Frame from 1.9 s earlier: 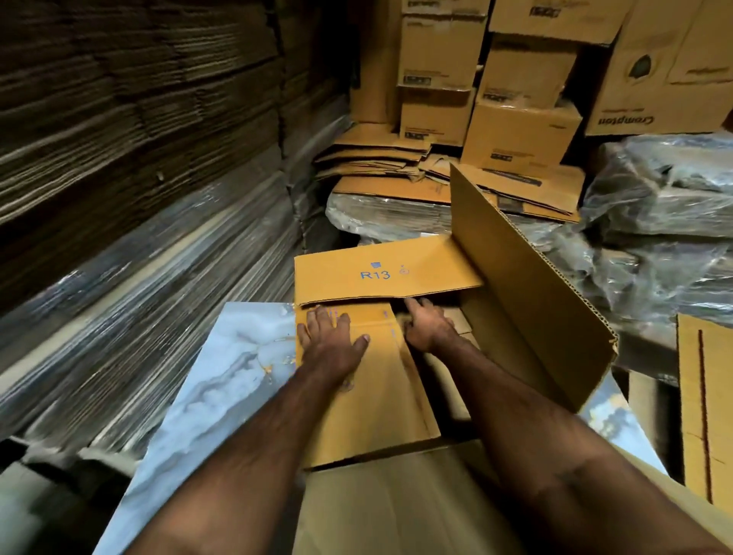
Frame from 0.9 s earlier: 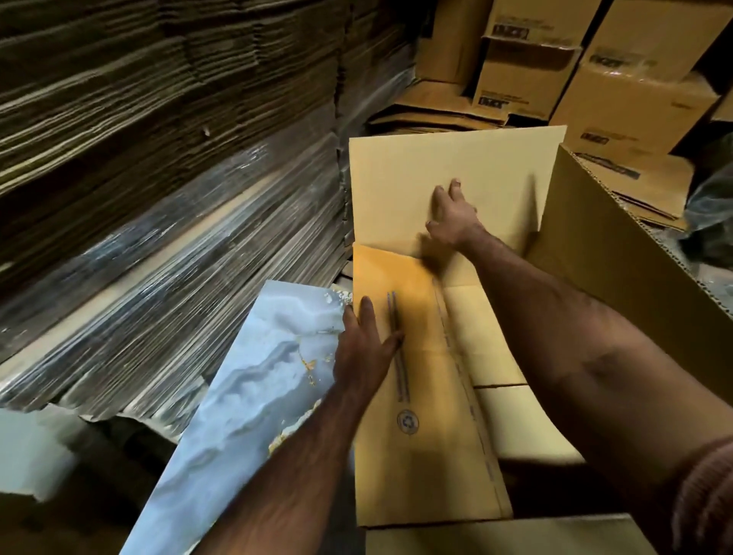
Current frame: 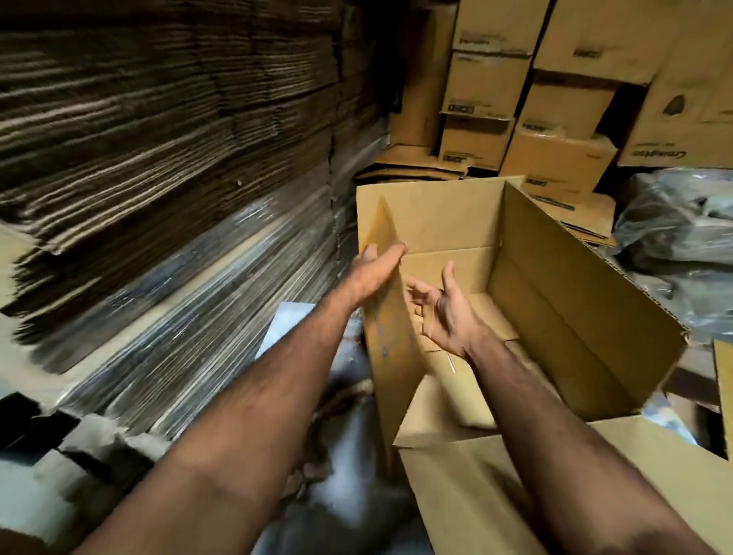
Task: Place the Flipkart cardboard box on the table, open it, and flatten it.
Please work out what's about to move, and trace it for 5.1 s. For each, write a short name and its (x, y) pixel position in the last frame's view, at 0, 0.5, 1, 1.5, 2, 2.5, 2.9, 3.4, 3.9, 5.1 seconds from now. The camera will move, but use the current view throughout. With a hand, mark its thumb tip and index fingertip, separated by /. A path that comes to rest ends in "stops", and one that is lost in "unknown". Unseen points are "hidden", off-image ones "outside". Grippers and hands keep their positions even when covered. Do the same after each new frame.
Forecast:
yellow-brown Flipkart cardboard box: (504, 343) (461, 343) (491, 348) (511, 328) (592, 256) (607, 241) (601, 238) (563, 257) (522, 272) (452, 212)
left hand: (411, 241)/(389, 255) (311, 343)/(276, 316) (387, 343)/(352, 339) (395, 317)/(388, 313) (428, 239)/(413, 227) (401, 216)/(399, 207) (416, 216)/(411, 207) (400, 234)/(394, 230) (381, 249)/(381, 249) (407, 285)/(395, 276)
right hand: (445, 263)/(389, 285) (393, 320)/(371, 342) (437, 381)/(435, 388) (444, 376)/(454, 353) (469, 336)/(486, 307) (482, 397)/(504, 398) (510, 278)/(519, 237) (505, 241)/(503, 219) (550, 189)/(553, 145) (482, 178)/(487, 109)

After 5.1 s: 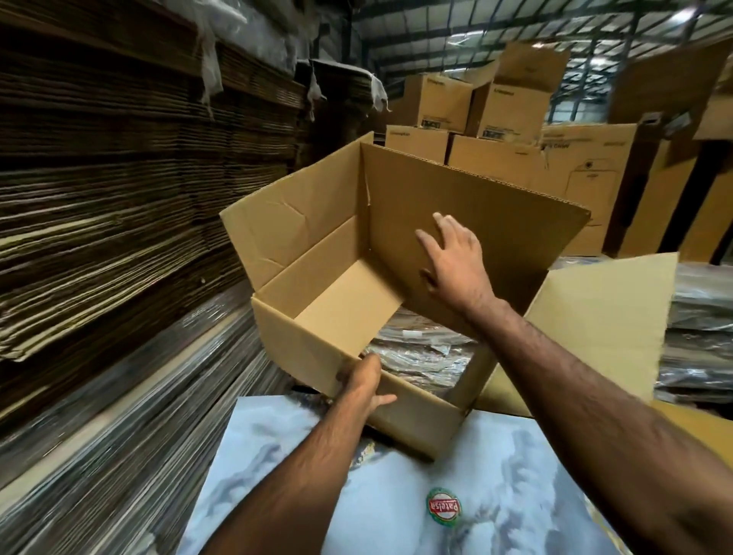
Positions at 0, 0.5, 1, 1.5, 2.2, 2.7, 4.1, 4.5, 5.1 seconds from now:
yellow-brown Flipkart cardboard box: (407, 298) (399, 297) (399, 281) (393, 284) (383, 280) (413, 285) (416, 419) (430, 481) (477, 545)
left hand: (376, 361)/(363, 355) (360, 363)/(354, 358) (370, 355)/(362, 353) (344, 355)/(342, 355) (332, 343)/(331, 340) (339, 326)/(336, 330) (355, 441)/(357, 432) (387, 532)/(387, 512) outside
right hand: (426, 273)/(423, 227) (484, 230)/(475, 174) (488, 199)/(485, 155) (464, 210)/(456, 204) (456, 249)/(444, 228) (458, 255)/(455, 243) (521, 438)/(475, 398) (573, 506)/(512, 463) outside/(539, 524)

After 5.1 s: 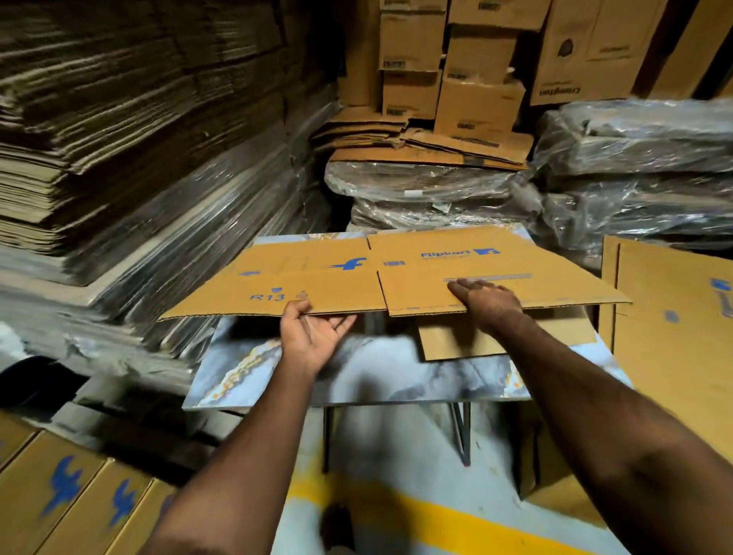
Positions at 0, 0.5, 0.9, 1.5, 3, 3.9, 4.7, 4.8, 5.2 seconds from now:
yellow-brown Flipkart cardboard box: (395, 277) (427, 300) (409, 293) (373, 285) (428, 159) (470, 271) (636, 172) (691, 169) outside
left hand: (321, 301)/(325, 295) (407, 357)/(429, 391) (315, 331)/(321, 340) (271, 292)/(273, 303) (377, 152)/(380, 151) (378, 277)/(385, 275) (509, 190)/(510, 183) (548, 190)/(554, 179) (678, 234)/(683, 225)
right hand: (484, 304)/(451, 277) (388, 323)/(388, 309) (354, 338)/(361, 324) (289, 307)/(303, 285) (480, 218)/(453, 180) (544, 299)/(543, 291) (732, 207)/outside outside outside

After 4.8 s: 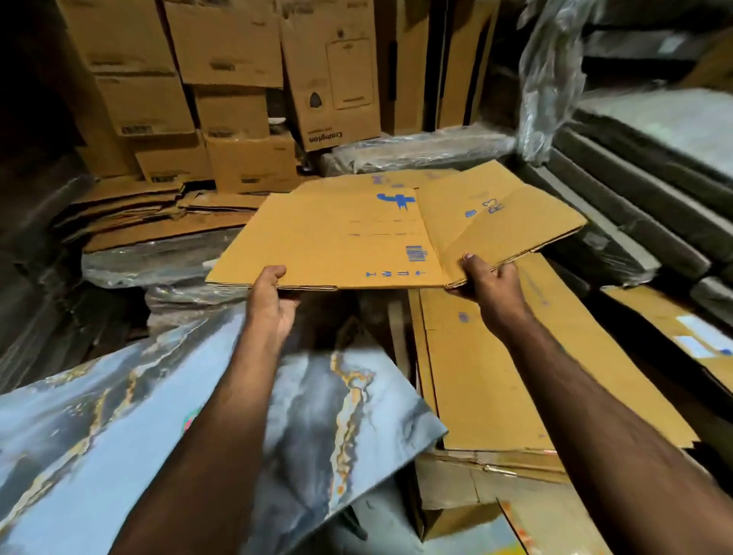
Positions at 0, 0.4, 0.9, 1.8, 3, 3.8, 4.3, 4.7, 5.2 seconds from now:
yellow-brown Flipkart cardboard box: (395, 229) (489, 254) (497, 303) (496, 328) stops
left hand: (288, 272)/(287, 262) (421, 275)/(421, 267) (458, 320)/(463, 325) (476, 378)/(472, 380) unknown
right hand: (467, 254)/(480, 266) (579, 265)/(574, 282) (553, 319)/(560, 321) (524, 389)/(520, 387) unknown

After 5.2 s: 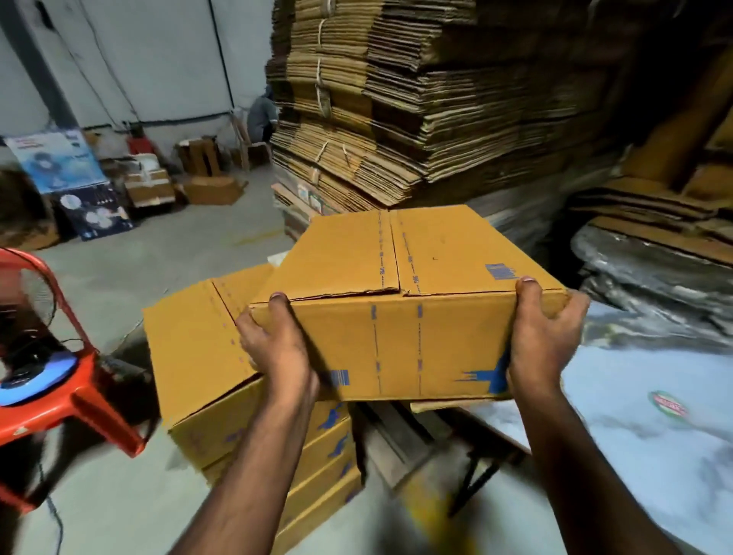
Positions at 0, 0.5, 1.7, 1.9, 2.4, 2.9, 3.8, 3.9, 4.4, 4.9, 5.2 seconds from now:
yellow-brown Flipkart cardboard box: (407, 298) outside outside outside outside outside outside outside outside outside outside
left hand: (271, 289)/(260, 299) (501, 307)/(469, 311) (614, 390)/(594, 386) (633, 390)/(623, 363) (668, 387)/(667, 369) outside outside outside outside/(715, 246) (657, 331)/(686, 355) (642, 380)/(678, 418)
right hand: (533, 277)/(548, 292) outside outside outside outside outside outside outside outside outside outside

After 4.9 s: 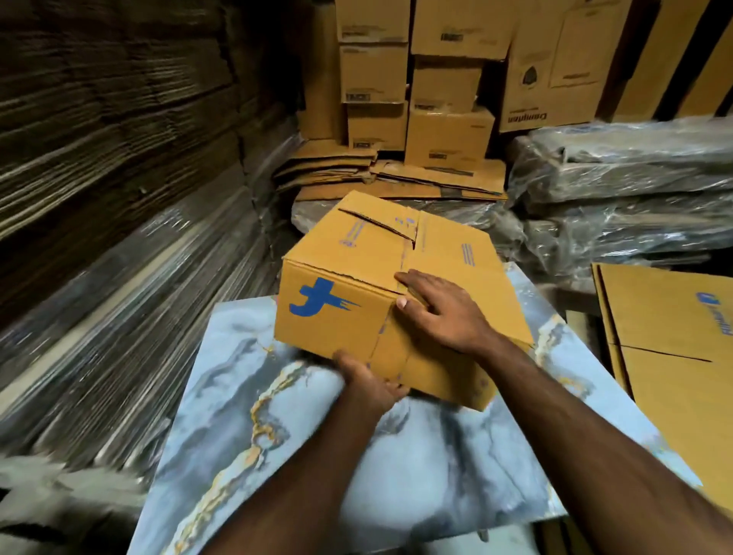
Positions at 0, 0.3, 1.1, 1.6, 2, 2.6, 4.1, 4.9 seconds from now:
yellow-brown Flipkart cardboard box: (401, 292) (405, 315) (401, 320) (408, 311) (413, 309) (406, 304) (409, 324) (409, 330)
left hand: (348, 341)/(384, 343) (365, 393)/(407, 404) (385, 314)/(384, 325) (418, 328)/(369, 292) (385, 281)/(359, 283) (367, 261)/(352, 273) (359, 351)/(352, 327) (402, 334)/(379, 316)
right hand: (401, 299)/(397, 273) (411, 316)/(402, 313) (429, 335)/(412, 332) (407, 273)/(402, 269) (392, 295)/(392, 295) (358, 292)/(366, 279) (367, 483)/(361, 422) (416, 323)/(433, 270)

